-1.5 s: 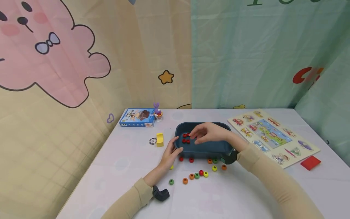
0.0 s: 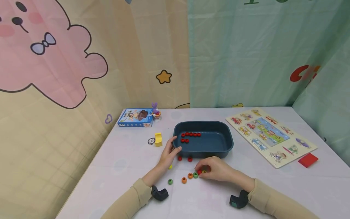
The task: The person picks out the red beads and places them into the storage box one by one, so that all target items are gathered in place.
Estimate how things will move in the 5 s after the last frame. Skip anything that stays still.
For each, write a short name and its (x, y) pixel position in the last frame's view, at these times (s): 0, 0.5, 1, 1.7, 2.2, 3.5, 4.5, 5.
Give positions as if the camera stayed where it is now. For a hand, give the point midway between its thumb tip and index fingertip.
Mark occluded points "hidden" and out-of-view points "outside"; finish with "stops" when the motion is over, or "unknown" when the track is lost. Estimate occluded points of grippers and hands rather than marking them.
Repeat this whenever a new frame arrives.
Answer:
red bead: (200, 172) (199, 161) (192, 130) (189, 131) (190, 138) (191, 141) stops
right hand: (196, 175) (197, 164) (191, 130) (187, 131) (188, 138) (191, 138) (189, 164) (188, 166)

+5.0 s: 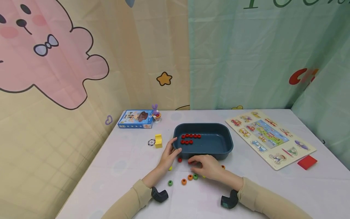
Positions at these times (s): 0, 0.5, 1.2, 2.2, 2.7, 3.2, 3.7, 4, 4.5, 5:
red bead: (190, 162) (187, 164) (183, 166) (191, 143) (194, 128) (194, 138) (194, 141) stops
right hand: (188, 167) (185, 168) (178, 169) (189, 144) (192, 128) (192, 138) (193, 140) (192, 136) (187, 144) (181, 164)

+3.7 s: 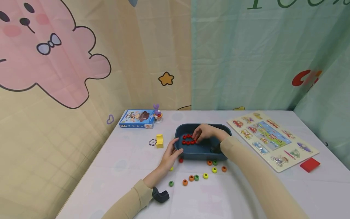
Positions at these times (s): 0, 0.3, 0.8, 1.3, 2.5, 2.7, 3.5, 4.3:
red bead: (181, 161) (181, 161) (181, 161) (181, 161) (181, 164) (181, 168) (183, 173) (187, 164)
right hand: (194, 141) (194, 137) (188, 145) (183, 164) (180, 168) (179, 170) (183, 172) (185, 165)

